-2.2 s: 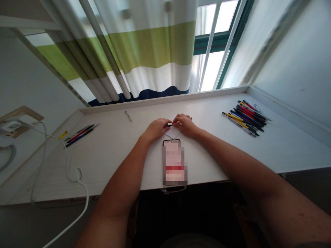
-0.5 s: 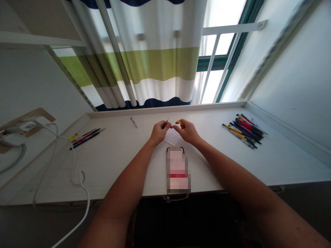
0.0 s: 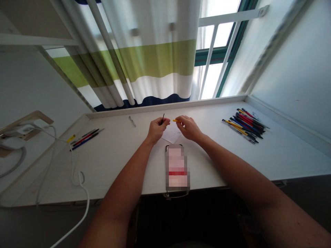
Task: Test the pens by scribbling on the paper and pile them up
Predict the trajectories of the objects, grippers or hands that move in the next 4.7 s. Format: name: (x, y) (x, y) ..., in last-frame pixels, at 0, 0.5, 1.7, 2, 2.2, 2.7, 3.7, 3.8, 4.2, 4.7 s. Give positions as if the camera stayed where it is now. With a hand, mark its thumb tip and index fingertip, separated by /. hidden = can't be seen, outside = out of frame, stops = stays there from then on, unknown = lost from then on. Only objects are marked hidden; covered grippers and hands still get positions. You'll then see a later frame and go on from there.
yellow pen: (177, 121) (174, 124) (178, 122) (174, 126) (174, 126) (172, 127) (174, 121) (176, 118) (171, 122) (170, 121)
black pen tip with refill: (162, 121) (163, 121) (164, 125) (167, 128) (167, 128) (167, 128) (169, 114) (172, 111) (169, 114) (165, 113)
left hand: (171, 119)/(169, 122) (172, 120)/(169, 123) (168, 126)/(170, 127) (173, 129)/(175, 128) (172, 129)/(175, 127) (172, 130)/(174, 129) (172, 123)/(175, 113) (170, 119)/(166, 109) (174, 118)/(172, 118) (171, 116)/(172, 117)
right hand: (177, 123)/(175, 124) (174, 125)/(170, 126) (177, 121)/(173, 122) (177, 124)/(171, 126) (178, 125)/(172, 126) (175, 126)/(174, 129) (172, 123)/(176, 124) (173, 121)/(177, 122) (168, 125)/(171, 126) (169, 123)/(169, 128)

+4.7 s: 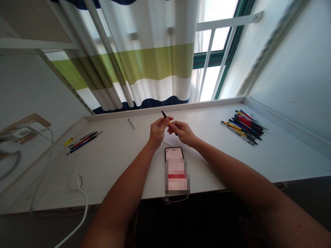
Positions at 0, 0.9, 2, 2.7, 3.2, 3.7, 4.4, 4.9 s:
yellow pen: (169, 123) (167, 122) (170, 121) (181, 121) (189, 121) (185, 124) (191, 118) (182, 125)
black pen tip with refill: (164, 115) (161, 113) (162, 114) (171, 122) (180, 121) (178, 127) (189, 130) (174, 130)
left hand: (170, 118)/(172, 119) (165, 116)/(168, 117) (166, 116)/(170, 118) (175, 126)/(175, 122) (165, 132)/(169, 130) (167, 132)/(169, 129) (166, 130)/(169, 129) (178, 130)/(179, 127)
right hand: (168, 125)/(168, 130) (168, 125)/(168, 130) (174, 119)/(171, 129) (181, 116)/(190, 119) (181, 116)/(181, 122) (176, 122)/(178, 128) (183, 116)/(186, 123) (179, 116)/(184, 114)

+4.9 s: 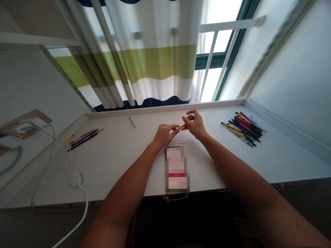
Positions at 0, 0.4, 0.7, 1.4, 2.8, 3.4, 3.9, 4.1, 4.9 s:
yellow pen: (184, 125) (206, 137) (240, 142) (243, 140) stops
blue pen barrel: (83, 142) (83, 142) (83, 142) (83, 142) (168, 121) (175, 122) (172, 123) (173, 123) (161, 123)
black pen grip tip: hidden hidden hidden hidden (177, 120) (184, 121) (181, 122) (183, 123) (188, 120)
left hand: (180, 130)/(181, 127) (201, 135)/(202, 137) (237, 139)/(236, 142) (190, 128)/(192, 126) (163, 121)/(164, 124) (170, 123)/(169, 124) (167, 124)/(168, 124) (167, 124)/(168, 124) (159, 124)/(160, 123)
right hand: (181, 116)/(186, 115) (210, 139)/(208, 141) (244, 144)/(242, 148) (195, 141)/(194, 138) (172, 117)/(176, 125) (178, 121)/(181, 120) (179, 119)/(180, 122) (180, 117)/(180, 124) (188, 117)/(189, 118)

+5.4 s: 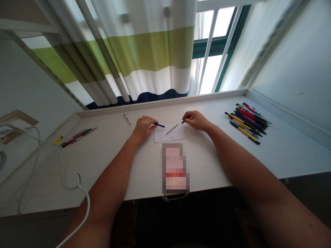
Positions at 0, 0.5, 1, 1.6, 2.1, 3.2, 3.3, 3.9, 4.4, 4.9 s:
blue pen barrel: (158, 125) (162, 128) (160, 130) (154, 127) (149, 125) (149, 124) (149, 124) (151, 126) (154, 127) (159, 123)
black pen grip tip: (184, 121) hidden hidden hidden (193, 123) stops
left hand: (155, 126)/(158, 125) (166, 129)/(167, 129) (166, 130)/(167, 132) (166, 128)/(167, 131) (128, 112)/(137, 114) (163, 126)/(164, 127) (163, 126)/(164, 127) (148, 126)/(153, 124) (153, 128)/(155, 128) (157, 125)/(159, 124)
right hand: (185, 121)/(183, 122) (178, 124)/(175, 123) (176, 126)/(176, 127) (177, 125)/(177, 126) (217, 97)/(203, 103) (179, 123)/(178, 125) (178, 123)/(177, 125) (176, 123)/(174, 125) (176, 124)/(174, 126) (195, 131)/(196, 129)

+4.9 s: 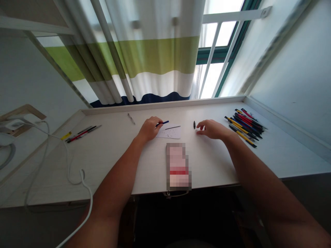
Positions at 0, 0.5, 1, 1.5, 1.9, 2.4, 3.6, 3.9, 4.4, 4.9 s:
blue pen barrel: (162, 123) (171, 125) (170, 126) (169, 119) (165, 121) (159, 120) (167, 124) (168, 124) (168, 124) (165, 123)
thin ink refill: (173, 127) (173, 127) (173, 127) (173, 127) (173, 127) (180, 120) (179, 121) (180, 121) (180, 122) (176, 118)
left hand: (162, 125)/(163, 124) (170, 127)/(171, 127) (171, 127)/(172, 127) (169, 121)/(168, 121) (164, 124)/(165, 123) (157, 122)/(159, 121) (166, 126)/(167, 125) (166, 125)/(168, 125) (167, 126)/(171, 124) (166, 125)/(168, 123)
right hand: (197, 132)/(198, 131) (181, 121)/(180, 119) (177, 125)/(175, 122) (181, 125)/(177, 121) (181, 127)/(178, 127) (188, 119)/(186, 121) (184, 119)/(180, 122) (186, 119)/(183, 121) (184, 119)/(182, 122) (195, 114)/(193, 118)

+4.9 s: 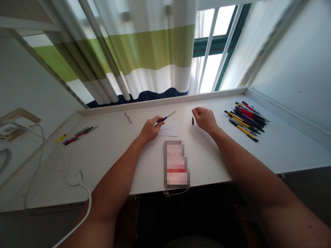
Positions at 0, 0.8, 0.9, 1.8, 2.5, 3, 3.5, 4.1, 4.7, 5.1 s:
blue pen barrel: (162, 121) (169, 125) (169, 125) (166, 124) (167, 125) (167, 126) (167, 124) (169, 125) stops
black pen grip tip: (193, 121) (180, 99) (176, 93) (168, 109) (184, 97) (184, 97) (196, 99) (179, 100) (180, 100) (177, 103)
left hand: (163, 123)/(165, 120) (172, 124)/(170, 123) (171, 124)/(170, 123) (168, 125)/(170, 122) (169, 124)/(169, 123) (170, 125)/(170, 123) (169, 123)/(168, 123) (172, 126)/(171, 124) stops
right hand: (192, 110)/(191, 114) (178, 103)/(176, 101) (174, 98)/(172, 96) (164, 115)/(165, 113) (168, 112)/(166, 109) (164, 115)/(164, 117) (196, 101)/(196, 101) (177, 101)/(176, 100) (177, 100)/(175, 96) (175, 105)/(174, 101)

